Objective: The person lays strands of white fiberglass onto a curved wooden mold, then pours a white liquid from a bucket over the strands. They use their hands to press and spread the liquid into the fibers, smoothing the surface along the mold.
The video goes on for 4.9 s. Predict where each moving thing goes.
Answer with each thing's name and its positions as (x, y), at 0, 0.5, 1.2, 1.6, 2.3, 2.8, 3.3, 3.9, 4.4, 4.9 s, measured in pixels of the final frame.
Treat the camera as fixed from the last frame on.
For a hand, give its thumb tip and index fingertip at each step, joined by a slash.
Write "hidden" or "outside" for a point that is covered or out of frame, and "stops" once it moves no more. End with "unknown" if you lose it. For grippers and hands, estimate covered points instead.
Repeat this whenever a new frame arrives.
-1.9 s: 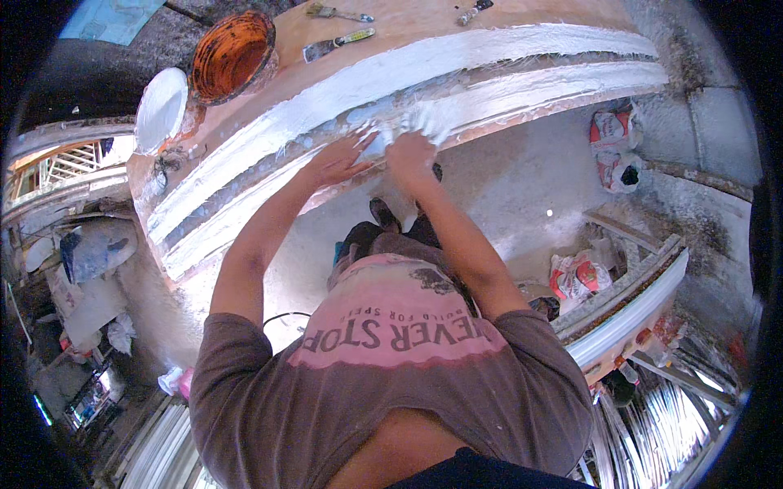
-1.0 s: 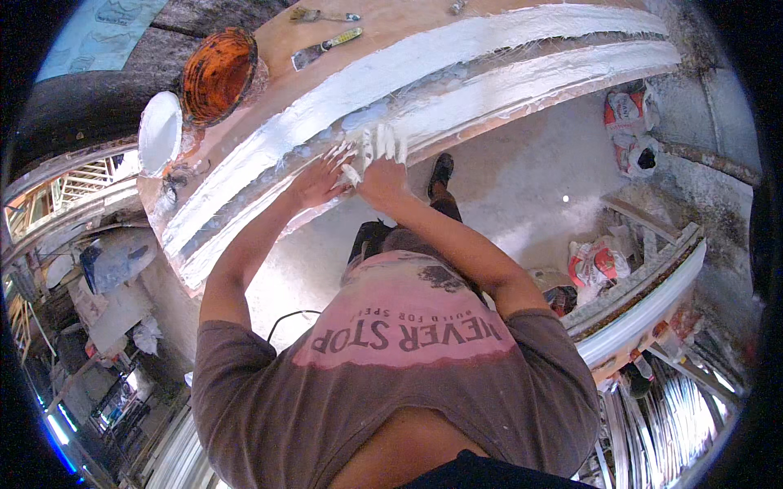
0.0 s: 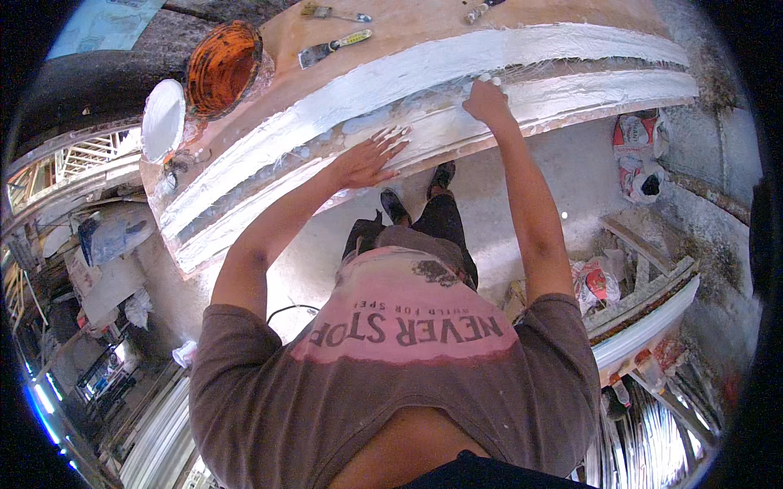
left hand: (399, 173)/(409, 142) (470, 157)/(481, 128) (332, 201)/(335, 171) (388, 172)/(396, 141) (523, 145)/(534, 119) (377, 189)/(386, 159) (411, 164)/(419, 134) (557, 125)/(561, 101) (514, 133)/(518, 105) (577, 112)/(576, 86)
right hand: (467, 102)/(480, 93) (531, 105)/(542, 112) (386, 163)/(402, 160) (442, 124)/(453, 127) (586, 86)/(585, 94) (439, 141)/(454, 136) (474, 114)/(483, 119) (610, 89)/(611, 95) (569, 87)/(571, 93) (611, 90)/(612, 93)

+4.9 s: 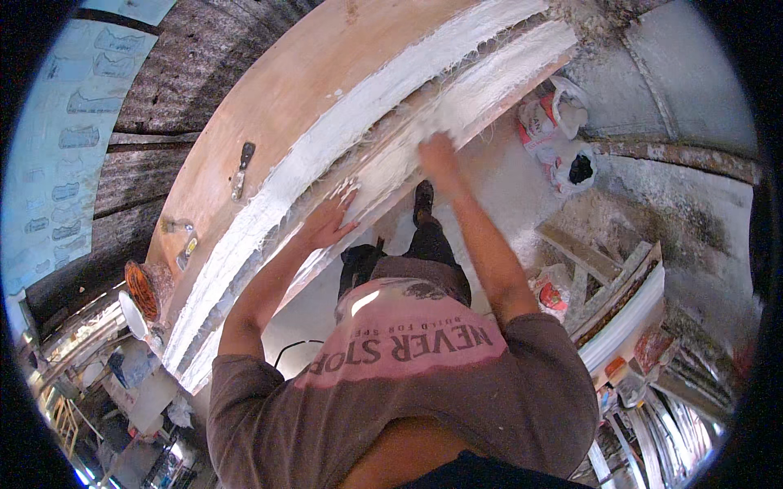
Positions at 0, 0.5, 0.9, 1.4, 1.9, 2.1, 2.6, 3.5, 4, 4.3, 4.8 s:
left hand: (358, 221)/(354, 188) (459, 155)/(457, 125) (339, 251)/(339, 223) (286, 267)/(272, 259) (315, 226)/(312, 215) (315, 225)/(311, 213) (302, 238)/(296, 227) (298, 236)/(296, 227) (287, 233)/(292, 227) (274, 249)/(271, 242) (246, 331)/(247, 319)
right hand: (423, 143)/(432, 140) (507, 82)/(511, 83) (399, 169)/(413, 165) (315, 256)/(313, 236) (346, 219)/(346, 204) (335, 229)/(332, 216) (316, 238)/(309, 230) (316, 234)/(309, 226) (309, 219)/(299, 210) (312, 211)/(306, 202) (339, 202)/(338, 193)

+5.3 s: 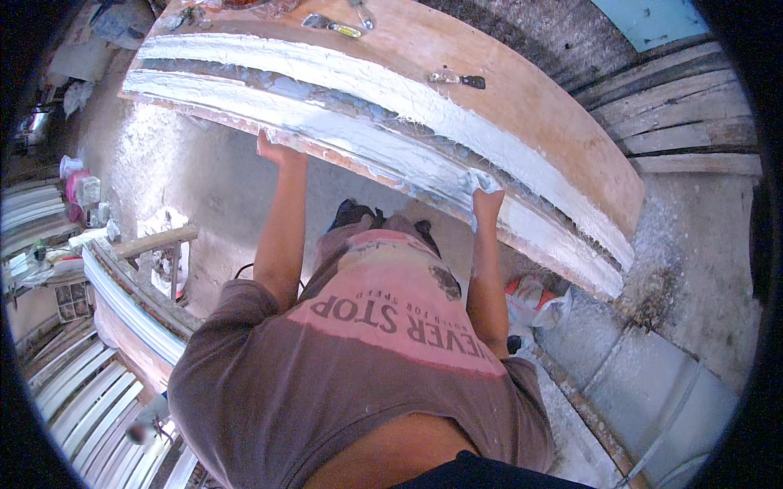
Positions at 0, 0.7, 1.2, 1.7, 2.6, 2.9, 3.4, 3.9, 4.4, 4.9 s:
left hand: (261, 130)/(271, 112) (267, 128)/(272, 117) (239, 134)/(242, 122) (230, 144)/(238, 141) (264, 137)/(244, 145) (309, 130)/(291, 127) (362, 137)/(343, 121) (395, 143)/(397, 117) (387, 189)/(412, 175) (463, 213)/(483, 211)
right hand: (471, 178)/(473, 171) (443, 175)/(449, 161) (394, 185)/(403, 179) (311, 133)/(314, 127) (430, 187)/(435, 180) (463, 168)/(470, 154) (466, 181)/(474, 173) (479, 220)/(485, 219) (421, 193)/(445, 198) (527, 231)/(523, 234)

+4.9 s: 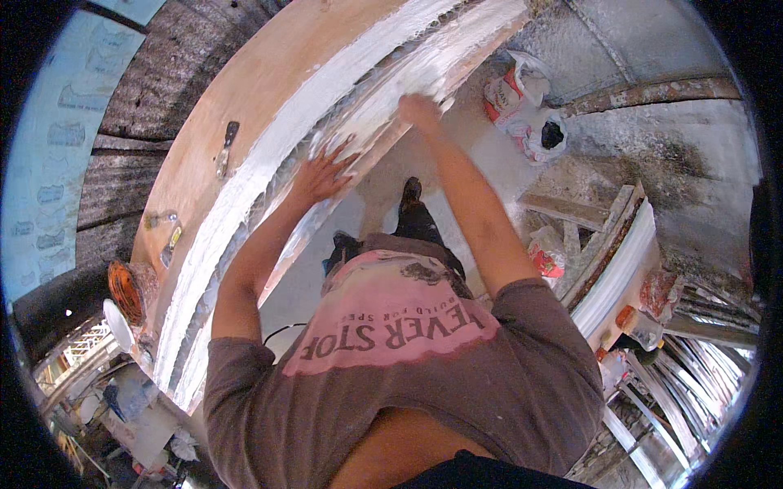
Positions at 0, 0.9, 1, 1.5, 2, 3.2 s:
left hand: (353, 176)/(359, 152) (446, 92)/(450, 73) (449, 84)/(449, 64) (462, 73)/(457, 60) (454, 70)/(457, 54) (481, 50)/(483, 37)
right hand: (404, 100)/(411, 102) (477, 55)/(482, 58) (481, 46)/(487, 50) (467, 64)/(470, 65) (486, 44)/(489, 42) (498, 40)/(503, 43)

